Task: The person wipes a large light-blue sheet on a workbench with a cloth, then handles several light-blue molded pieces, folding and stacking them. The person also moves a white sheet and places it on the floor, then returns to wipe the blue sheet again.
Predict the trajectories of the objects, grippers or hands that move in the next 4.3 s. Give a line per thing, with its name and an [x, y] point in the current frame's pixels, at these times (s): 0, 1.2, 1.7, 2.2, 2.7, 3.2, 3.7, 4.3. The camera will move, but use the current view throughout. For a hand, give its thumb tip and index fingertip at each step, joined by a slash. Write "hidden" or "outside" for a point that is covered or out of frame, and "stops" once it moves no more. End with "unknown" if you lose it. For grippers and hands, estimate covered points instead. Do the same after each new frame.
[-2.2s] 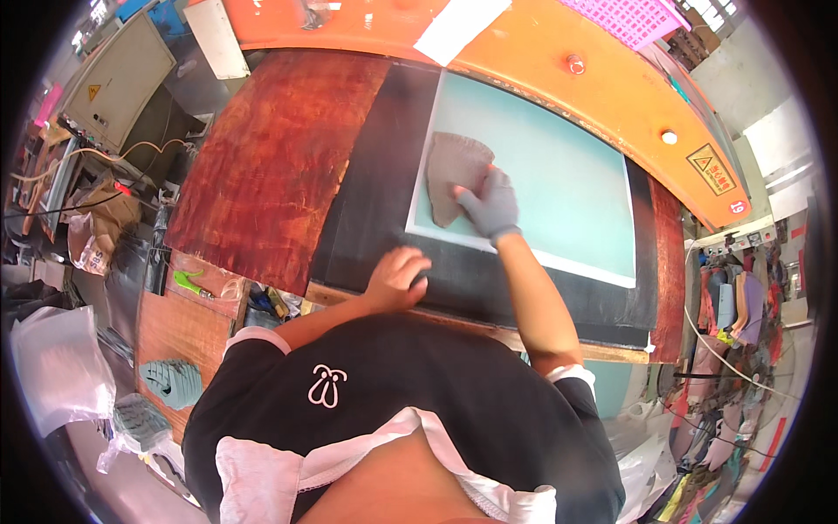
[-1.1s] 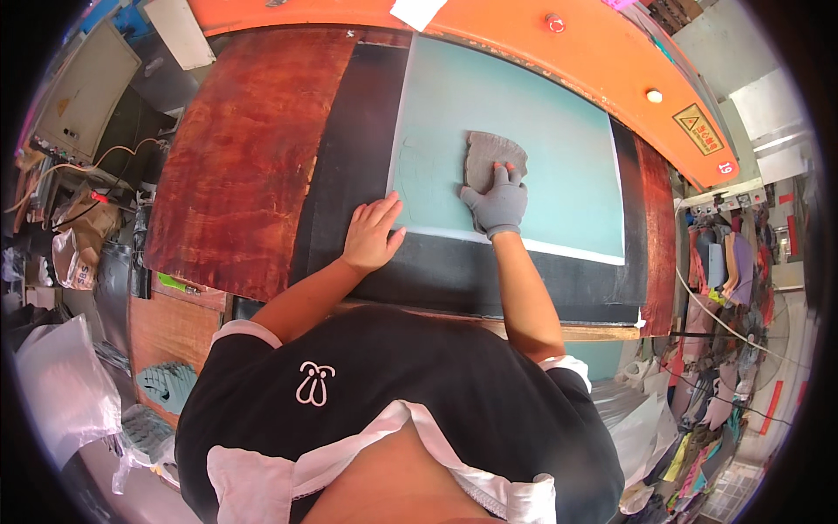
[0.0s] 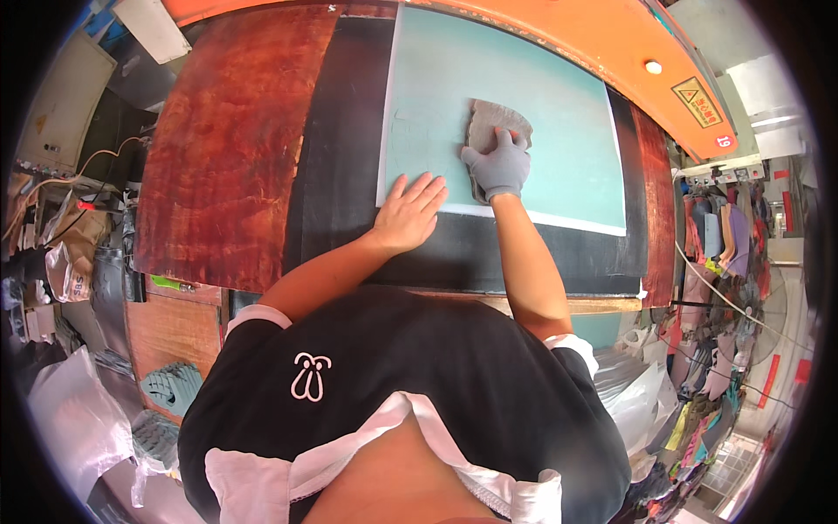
gray-brown cutting die: [498, 141] [489, 68] [489, 68] [489, 68] [489, 68] [489, 68] [484, 118] [532, 144]
black sliding cutting board with wooden edge: [465, 177] [524, 110] [525, 59] [544, 68] [541, 71] [519, 122] [502, 178] [502, 178]
left hand: [433, 219]/[443, 191] [428, 114]/[442, 95] [457, 81]/[447, 79] [444, 59]/[437, 56] [454, 74]/[443, 72] [466, 188]/[455, 184] [453, 207]/[455, 177] [442, 215]/[448, 185]
right hand: [466, 152]/[500, 134] [512, 186]/[519, 186] [644, 81]/[635, 81] [536, 82]/[539, 91] [544, 96]/[544, 105] [555, 177]/[563, 177] [454, 139]/[494, 113] [523, 147]/[540, 132]

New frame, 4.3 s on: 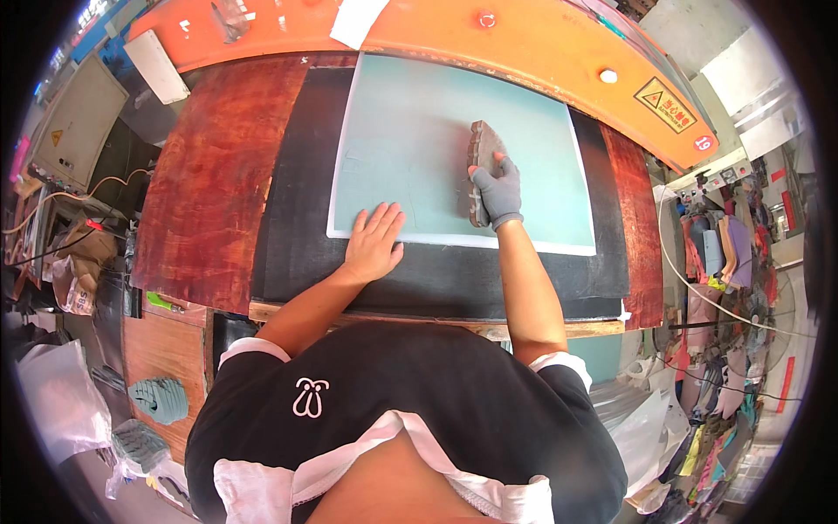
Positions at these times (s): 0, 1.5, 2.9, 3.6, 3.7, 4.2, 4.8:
gray-brown cutting die: [483, 170] [499, 184] hidden hidden [485, 84] [491, 134] [504, 165]
black sliding cutting board with wooden edge: [443, 203] [443, 203] [502, 106] [485, 114] [483, 124] [466, 170] [466, 197]
left hand: [399, 246]/[401, 217] [396, 245]/[401, 215] [427, 102]/[422, 100] [441, 130]/[427, 125] [444, 150]/[427, 146] [448, 247]/[433, 240] [452, 240]/[458, 210]
right hand: [470, 173]/[492, 158] [508, 215]/[529, 202] [512, 122]/[518, 129] [524, 144]/[527, 150] [528, 162]/[532, 169] [487, 151]/[515, 134] [496, 168]/[515, 152]

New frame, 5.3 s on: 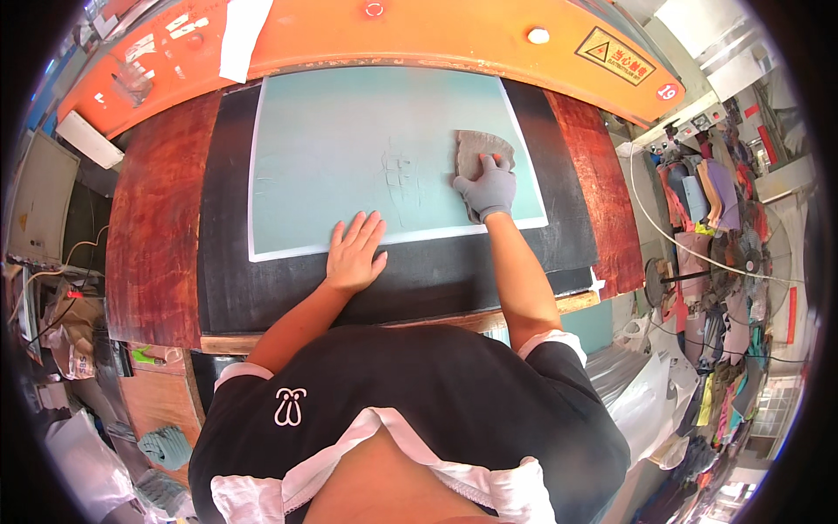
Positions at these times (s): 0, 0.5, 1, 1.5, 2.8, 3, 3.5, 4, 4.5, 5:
gray-brown cutting die: [482, 168] [481, 168] [482, 168] [482, 168] [482, 168] [482, 168] [482, 168] [487, 190] [539, 208] [579, 240]
black sliding cutting board with wooden edge: [390, 207] [390, 207] [390, 207] [401, 152] [407, 101] [401, 123] [392, 194] [378, 224] stops
left hand: [382, 255]/[382, 224] [381, 254]/[381, 223] [381, 249]/[382, 216] [374, 171]/[370, 150] [363, 107]/[349, 109] [373, 148]/[355, 143] [395, 305]/[379, 285] [405, 265]/[404, 227] [384, 288]/[398, 251] [458, 305]/[466, 311]
right hand: [460, 182]/[484, 158] [458, 179]/[484, 157] [505, 265]/[514, 258] [478, 201]/[482, 205] [459, 109]/[463, 115] [472, 140]/[477, 146] [495, 217]/[508, 211] [459, 203]/[496, 178] [539, 207]/[541, 196] [531, 246]/[545, 222]

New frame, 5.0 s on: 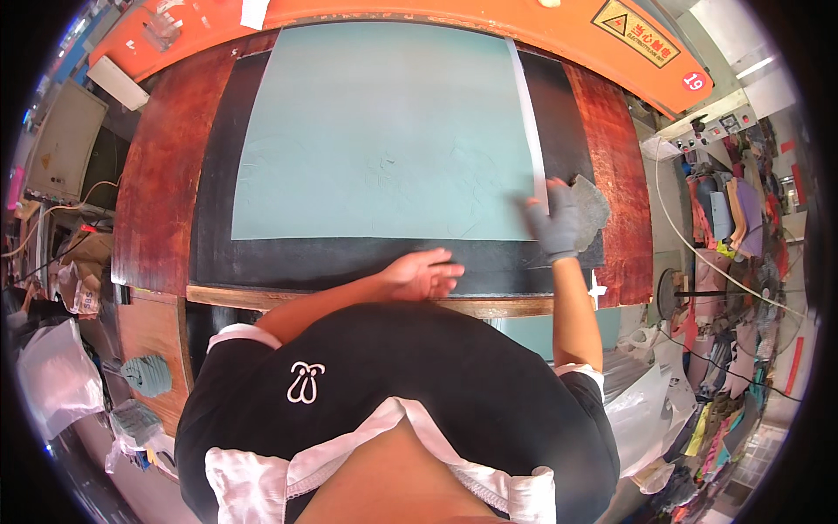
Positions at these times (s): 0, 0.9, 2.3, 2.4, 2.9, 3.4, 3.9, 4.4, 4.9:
large light-blue sheet: [390, 134] [382, 131] [363, 149] [361, 148] [351, 126] [351, 126] [359, 138] [344, 146] [336, 136]
light-blue cut pieces: hidden [491, 158] [496, 4] outside [301, 186] [320, 146] [379, 51] [461, 12] [248, 191]
left hand: [441, 255]/[450, 265] [428, 220]/[448, 227] [382, 223]/[397, 215] [380, 222]/[393, 215] [317, 205]/[339, 196] [304, 196]/[327, 197] [323, 211]/[345, 213] [309, 239]/[331, 239] [263, 237]/[277, 228]
right hand: [528, 207]/[546, 184] [521, 151]/[515, 162] outside/[494, 6] outside/[493, 0] [328, 207]/[318, 183] [335, 132]/[332, 133] [394, 15]/[398, 24] outside [263, 226]/[260, 214]

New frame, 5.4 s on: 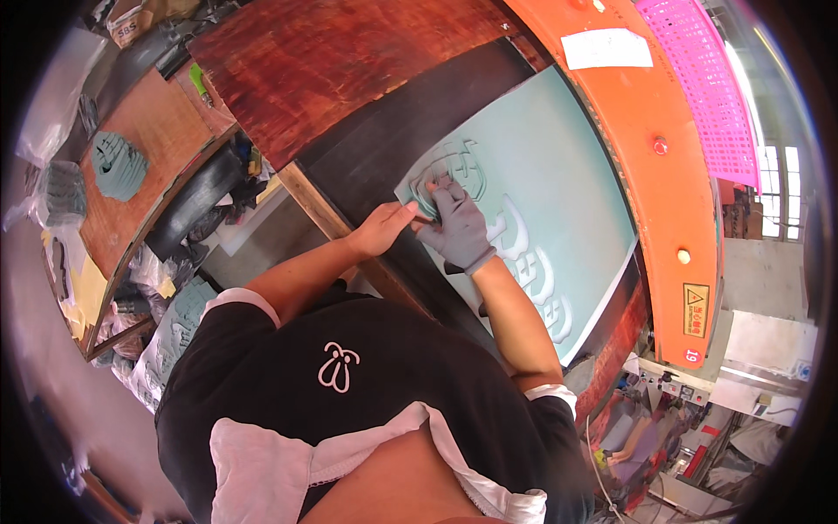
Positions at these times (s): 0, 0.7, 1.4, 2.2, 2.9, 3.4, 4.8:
light-blue cut pieces: [449, 174] [562, 162] [560, 185] [359, 57] [349, 74] [349, 74] hidden
left hand: [415, 206]/[425, 222] [409, 228]/[405, 238] [365, 210]/[360, 206] [377, 249]/[365, 245] [373, 252]/[373, 244] [270, 323]/[271, 323] [230, 265]/[229, 268]
right hand: [419, 218]/[433, 188] [608, 157]/[599, 157] [612, 169]/[594, 160] [358, 72]/[372, 70] [288, 175]/[292, 154] [295, 292]/[297, 284] [318, 182]/[327, 172]

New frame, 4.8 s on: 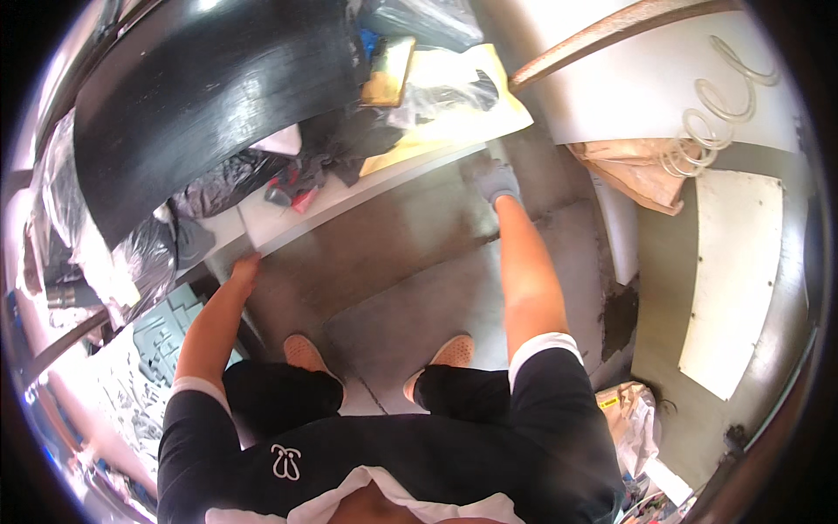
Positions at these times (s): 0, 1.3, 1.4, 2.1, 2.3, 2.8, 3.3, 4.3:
large white sheet: [367, 187] [367, 204] [367, 206] [365, 241] [368, 244] [369, 244] [369, 244] [380, 276]
left hand: [258, 255]/[255, 256] [259, 242]/[257, 245] [257, 244]/[255, 244] [267, 311]/[270, 311] [279, 316]/[278, 316] [274, 314]/[274, 313] [258, 305]/[262, 310] [291, 363]/[291, 375]
right hand: [478, 172]/[496, 161] [467, 128]/[483, 122] [470, 129]/[485, 125] [491, 207]/[496, 212] [490, 218]/[497, 221] [477, 210]/[493, 203] [486, 199]/[501, 203] [506, 283]/[520, 279]

